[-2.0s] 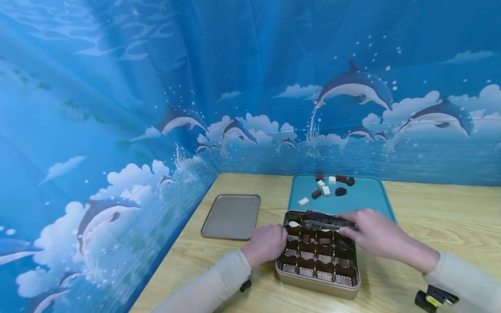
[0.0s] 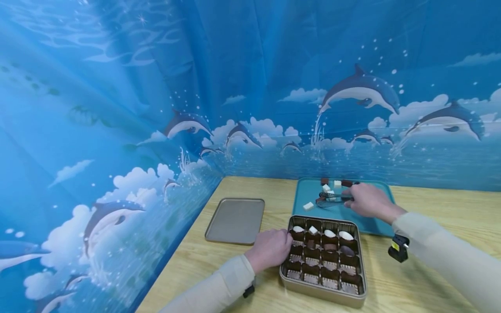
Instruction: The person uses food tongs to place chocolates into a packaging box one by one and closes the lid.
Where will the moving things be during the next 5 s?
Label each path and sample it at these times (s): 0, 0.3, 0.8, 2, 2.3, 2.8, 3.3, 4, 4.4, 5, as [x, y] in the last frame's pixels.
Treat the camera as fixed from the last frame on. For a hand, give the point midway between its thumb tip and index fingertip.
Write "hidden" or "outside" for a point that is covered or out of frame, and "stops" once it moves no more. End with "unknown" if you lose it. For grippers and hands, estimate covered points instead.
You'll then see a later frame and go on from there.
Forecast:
metal food tongs: [337, 199] [338, 200] [341, 203] [327, 227] [340, 216] [350, 201] [345, 197] [342, 199] [346, 199] [369, 230]
brown rectangular chocolate: [319, 200] [320, 201] [319, 202] [294, 234] [297, 240] stops
white square chocolate: [331, 195] [331, 195] [331, 195] [331, 195] [331, 195] [331, 195] [331, 195] [325, 197] [325, 195] [336, 224]
right hand: [343, 201] [343, 201] [348, 204] [334, 226] [346, 217] [359, 205] [353, 201] [350, 203] [354, 202] [379, 235]

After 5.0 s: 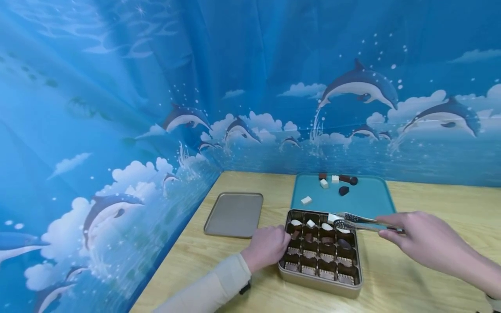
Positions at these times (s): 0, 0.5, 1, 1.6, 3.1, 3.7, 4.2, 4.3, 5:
metal food tongs: [366, 223] [376, 252] [374, 253] [364, 222] [347, 179] stops
white square chocolate: [333, 218] [342, 246] [343, 256] stops
right hand: [376, 229] [390, 256] [388, 257] [372, 226] [352, 182] stops

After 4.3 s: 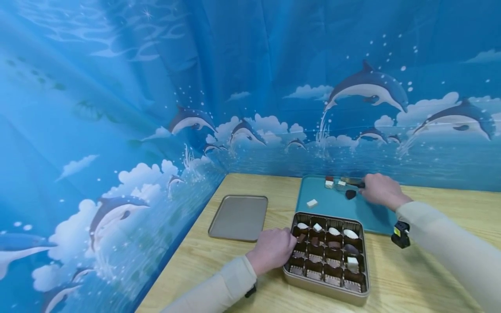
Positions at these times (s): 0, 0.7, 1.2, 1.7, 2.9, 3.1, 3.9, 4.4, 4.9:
metal food tongs: [354, 183] [352, 185] [361, 206] [361, 249] [349, 188] [346, 183] [343, 184] [346, 185] [349, 206]
white square chocolate: [341, 183] [337, 185] [336, 204] [331, 248] [335, 261] stops
white square chocolate: [329, 183] [329, 183] [329, 183] [329, 183] [329, 183] [329, 183] [328, 184] [327, 185] [322, 202]
right hand: [360, 187] [360, 188] [372, 210] [374, 251] [356, 191] [352, 187] [349, 186] [354, 189] [358, 209]

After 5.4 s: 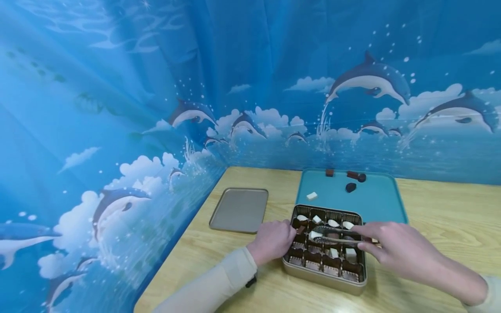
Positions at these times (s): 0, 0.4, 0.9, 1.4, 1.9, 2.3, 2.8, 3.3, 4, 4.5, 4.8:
metal food tongs: [343, 236] [341, 224] [336, 195] [332, 194] [327, 195] [327, 196] [329, 194] [329, 200] [323, 232] [338, 216] [355, 202]
white square chocolate: [315, 235] [314, 248] stops
white rectangular chocolate: [312, 196] [312, 196] [312, 196] [312, 196] [312, 196] [313, 197] [313, 194] [310, 200] [298, 242] stops
right hand: [354, 237] [353, 226] [342, 198] [336, 195] [333, 196] [334, 196] [336, 195] [338, 202] [330, 230] [348, 217] [366, 205]

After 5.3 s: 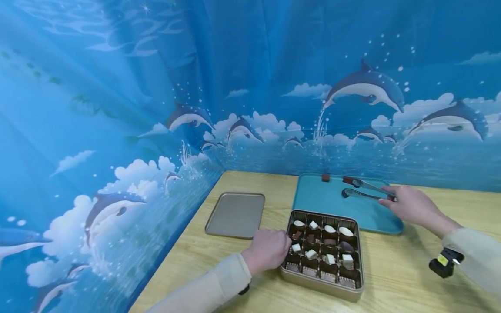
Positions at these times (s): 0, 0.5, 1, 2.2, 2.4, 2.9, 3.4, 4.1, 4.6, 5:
metal food tongs: [369, 190] [362, 195] [362, 196] [377, 256] [381, 265] [378, 269] [375, 210] [375, 185] stops
dark oval chocolate: [347, 192] [347, 192] [347, 194] [348, 250] [349, 263] [348, 280] stops
right hand: [379, 196] [370, 200] [371, 200] [393, 260] [394, 271] [391, 272] [388, 216] [385, 189] [380, 189] [380, 190]

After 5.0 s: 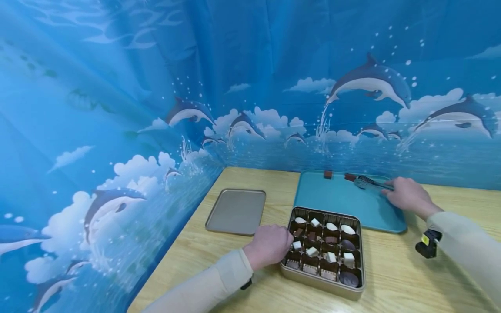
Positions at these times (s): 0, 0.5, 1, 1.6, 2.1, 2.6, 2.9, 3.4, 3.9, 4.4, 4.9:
metal food tongs: [374, 183] [376, 185] [370, 199] [363, 253] [360, 263] [362, 212] [369, 192] [369, 179] [365, 178] [364, 180] [358, 190]
dark rounded chocolate: [360, 181] [359, 182] [348, 193] [334, 246] [329, 275] stops
brown rectangular chocolate: [350, 177] [350, 177] [350, 177] [350, 177] [350, 177] [350, 177] [350, 177] [350, 177] [350, 177] [346, 178] [332, 185]
right hand: [384, 188] [384, 189] [381, 202] [376, 257] [369, 264] [373, 216] [378, 197] [378, 185] [375, 184] [373, 185] [370, 193]

